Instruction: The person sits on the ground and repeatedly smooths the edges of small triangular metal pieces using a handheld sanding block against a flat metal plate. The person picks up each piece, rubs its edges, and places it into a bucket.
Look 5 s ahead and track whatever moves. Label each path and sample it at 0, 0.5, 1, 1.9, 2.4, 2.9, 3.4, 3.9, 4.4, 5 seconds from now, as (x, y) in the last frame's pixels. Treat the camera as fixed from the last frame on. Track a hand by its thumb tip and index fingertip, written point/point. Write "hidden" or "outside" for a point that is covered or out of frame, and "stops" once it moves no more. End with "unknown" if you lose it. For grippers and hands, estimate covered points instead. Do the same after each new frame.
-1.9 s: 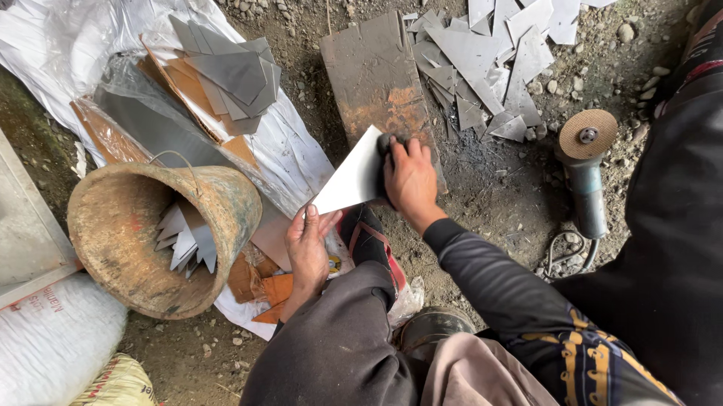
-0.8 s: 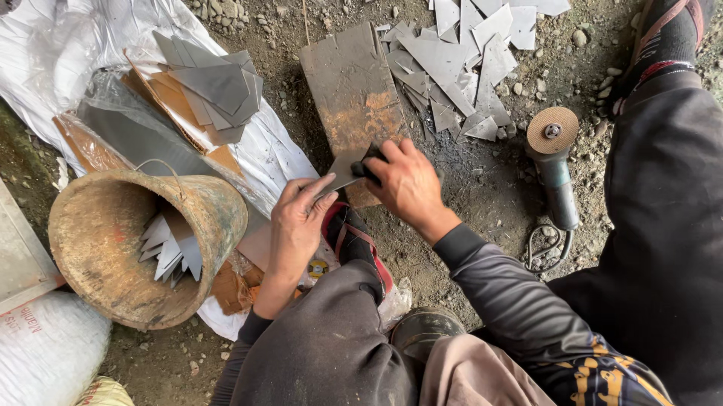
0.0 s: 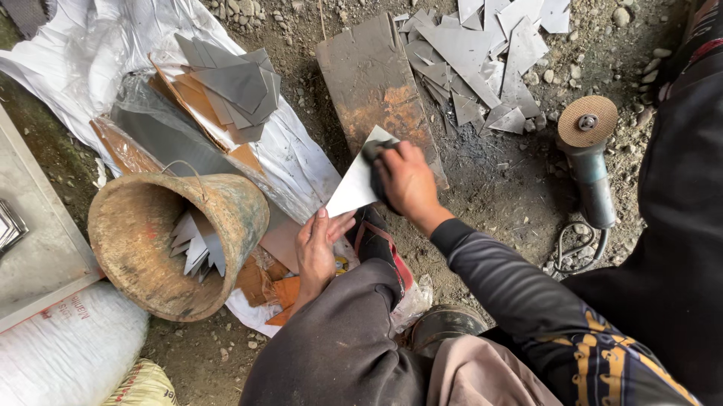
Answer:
black rubbing cloth pad: (380, 161) (343, 195) (391, 189) (380, 163) (367, 157) (358, 181) (361, 174) (404, 202) (452, 240) (453, 216)
large kite-shaped metal piece: (360, 177) (373, 170) (371, 174) (361, 186) (358, 190) (372, 170) (366, 177) (374, 179) (151, 213) (177, 220)
left hand: (317, 210)/(337, 207) (315, 212)/(332, 206) (316, 212)/(335, 207) (321, 214)/(333, 203) (323, 215)/(335, 204) (323, 214)/(338, 208) (319, 213)/(339, 211) (322, 211)/(335, 206) (49, 326)/(70, 304) (196, 224)/(161, 214)
right hand: (378, 164)/(383, 156) (345, 211)/(347, 196) (390, 194)/(399, 189) (377, 148)/(382, 142) (369, 150)/(372, 142) (358, 188)/(367, 184) (360, 175)/(368, 170) (401, 199)/(409, 194) (439, 218)/(452, 205) (440, 196)/(450, 176)

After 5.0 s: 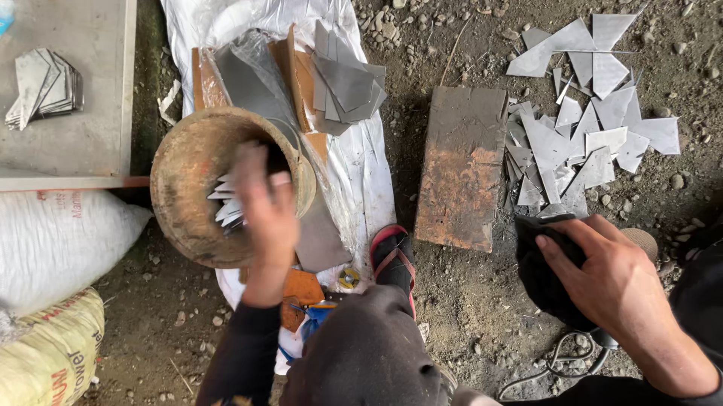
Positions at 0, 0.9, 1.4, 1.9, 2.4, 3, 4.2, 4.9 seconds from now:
black rubbing cloth pad: (547, 268) (539, 238) (546, 240) (544, 249) (542, 254) (541, 254) (450, 183) (416, 198)
large kite-shaped metal piece: (246, 168) (269, 186) stops
small kite-shaped metal piece: (347, 82) (352, 81) (355, 84) (356, 83) (362, 151) (366, 163) (438, 186) (448, 179)
stack of gray metal pieces: (347, 95) (347, 95) (362, 94) (360, 90) (366, 139) stops
left hand: (283, 182)/(262, 159) (342, 78)/(311, 83) (334, 79)/(320, 89) (334, 82)/(329, 80) (343, 162)/(339, 157) (335, 176)/(334, 179) (386, 191)/(414, 192) (386, 190)/(398, 200)
right hand: (545, 246)/(554, 233) (535, 230)/(546, 211) (538, 225)/(554, 217) (539, 232)/(556, 223) (533, 238)/(550, 227) (535, 237)/(544, 225) (449, 190)/(454, 181) (420, 216)/(426, 207)

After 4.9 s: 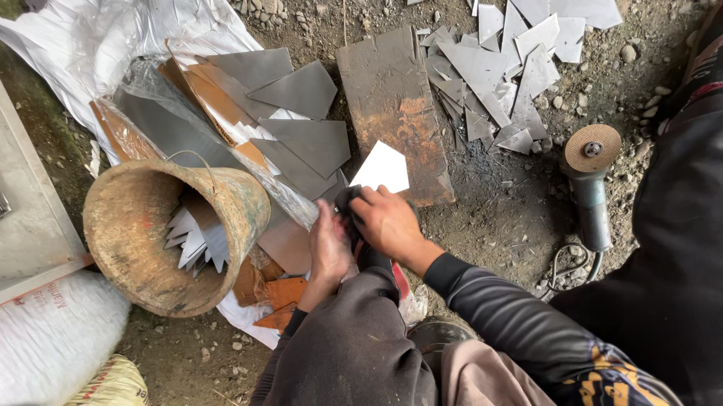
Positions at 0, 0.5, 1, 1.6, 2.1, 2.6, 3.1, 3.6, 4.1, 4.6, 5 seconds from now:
black rubbing cloth pad: (349, 204) (367, 197) (389, 163) (394, 181) (373, 181) (378, 186) (433, 161) (436, 153) (403, 169) (356, 194) (396, 167)
small kite-shaped metal piece: (380, 171) (376, 175) (368, 183) (372, 178) (370, 175) (361, 176) (373, 175) (379, 173) (379, 184) (389, 173) (371, 184)
left hand: (322, 203)/(343, 205) (336, 208)/(345, 199) (339, 207)/(348, 195) (338, 207)/(348, 196) (333, 204)/(348, 195) (318, 206)/(333, 187) (338, 199)/(339, 181) (341, 181)/(344, 180) (351, 197)/(361, 194) (329, 198)/(350, 198) (342, 202)/(350, 189)
right hand: (359, 221)/(362, 210) (373, 214)/(375, 202) (388, 168)/(389, 157) (393, 192)/(399, 179) (374, 192)/(377, 179) (374, 201)/(380, 187) (438, 137)/(447, 133) (441, 126)/(450, 122) (404, 168)/(410, 161) (360, 208)/(363, 197) (396, 162)/(401, 154)

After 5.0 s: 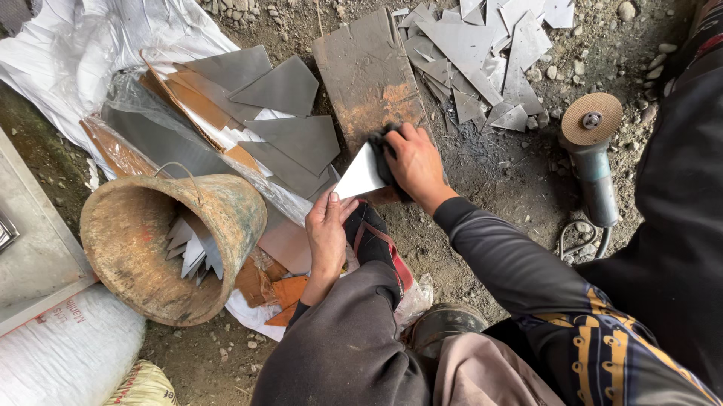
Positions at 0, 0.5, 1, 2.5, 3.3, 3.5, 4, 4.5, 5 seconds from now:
black rubbing cloth pad: (386, 156) (364, 181) (377, 160) (514, 224) (473, 211) (472, 208) (479, 217) (486, 221) (486, 219)
small kite-shaped metal piece: (361, 175) (372, 163) (358, 178) hidden hidden hidden hidden hidden hidden
kite-shaped gray metal piece: (282, 88) (282, 88) (282, 88) (282, 88) (290, 93) (269, 109) (293, 180) (315, 215) (365, 177)
left hand: (332, 195)/(341, 181) (333, 192)/(345, 183) (332, 191)/(344, 180) (284, 187)/(275, 177) (280, 94)/(283, 103) (263, 112)/(268, 114) (282, 180)/(287, 177) (300, 212)/(307, 215) (366, 192)/(361, 186)
right hand: (386, 150)/(391, 142) (364, 195)/(371, 186) (376, 159)/(382, 151) (504, 190)/(529, 171) (466, 193)/(482, 177) (466, 192)/(484, 178) (471, 199)/(488, 182) stops

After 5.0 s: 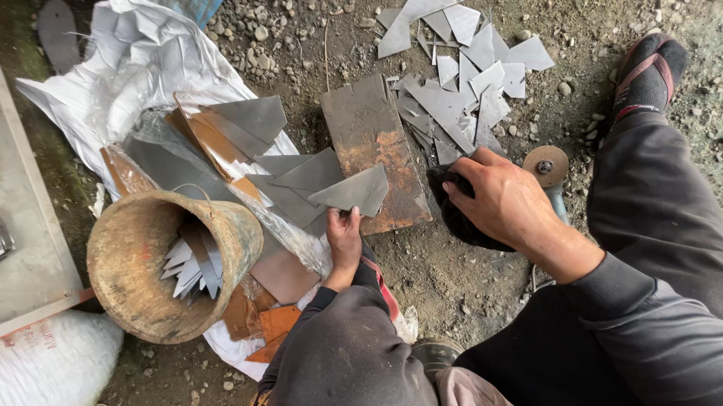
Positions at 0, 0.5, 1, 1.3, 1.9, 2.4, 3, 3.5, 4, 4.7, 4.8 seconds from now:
black rubbing cloth pad: (459, 205) (452, 211) (347, 213) (352, 199) (361, 190) (371, 185) (344, 200) (379, 188) (348, 213) (402, 212) (414, 205)
kite-shaped gray metal piece: (356, 192) (361, 197) (362, 190) (367, 183) (352, 197) (352, 202) (367, 187) (356, 201) (359, 193) (362, 187) (370, 185)
left hand: (356, 209)/(351, 204) (318, 198)/(326, 191) (316, 219)/(330, 219) (320, 221)/(334, 217) (314, 230)/(334, 225) (328, 225)/(340, 219) (323, 228)/(330, 222) (326, 227)/(335, 218) (321, 227)/(331, 222) (337, 210)/(333, 197) (331, 199)/(328, 191)
right hand: (448, 188)/(461, 176) (441, 196)/(452, 185) (350, 229)/(348, 210) (357, 210)/(358, 200) (360, 199)/(364, 189) (374, 182)/(379, 174) (348, 207)/(348, 189) (381, 185)/(384, 174) (353, 228)/(355, 210) (407, 197)/(411, 191) (424, 183)/(427, 180)

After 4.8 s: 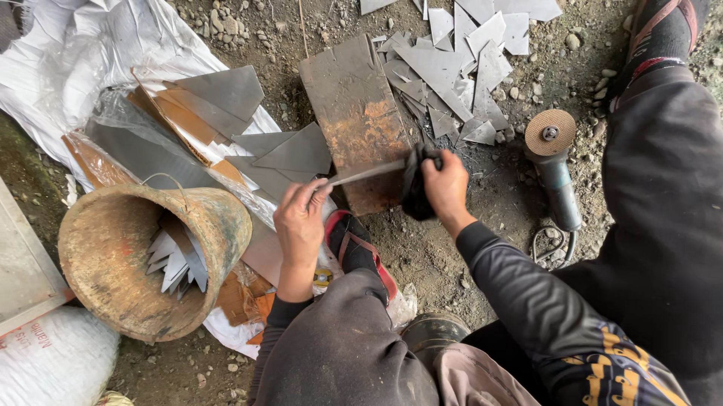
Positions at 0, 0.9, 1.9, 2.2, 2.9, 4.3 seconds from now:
black rubbing cloth pad: (417, 184) (340, 191) (336, 203) (382, 186) (323, 215) (373, 258)
kite-shaped gray metal piece: (367, 174) (383, 178) (379, 185) (357, 199) (375, 188) (339, 249)
left hand: (325, 187)/(321, 178) (323, 204)/(336, 207) (321, 211)/(335, 212) (321, 216)/(334, 213) (308, 219)/(332, 214) (292, 264)/(310, 263)
right hand: (428, 160)/(431, 156) (347, 208)/(345, 193) (346, 221)/(349, 205) (382, 184)/(389, 175) (330, 234)/(330, 220) (388, 273)/(372, 254)

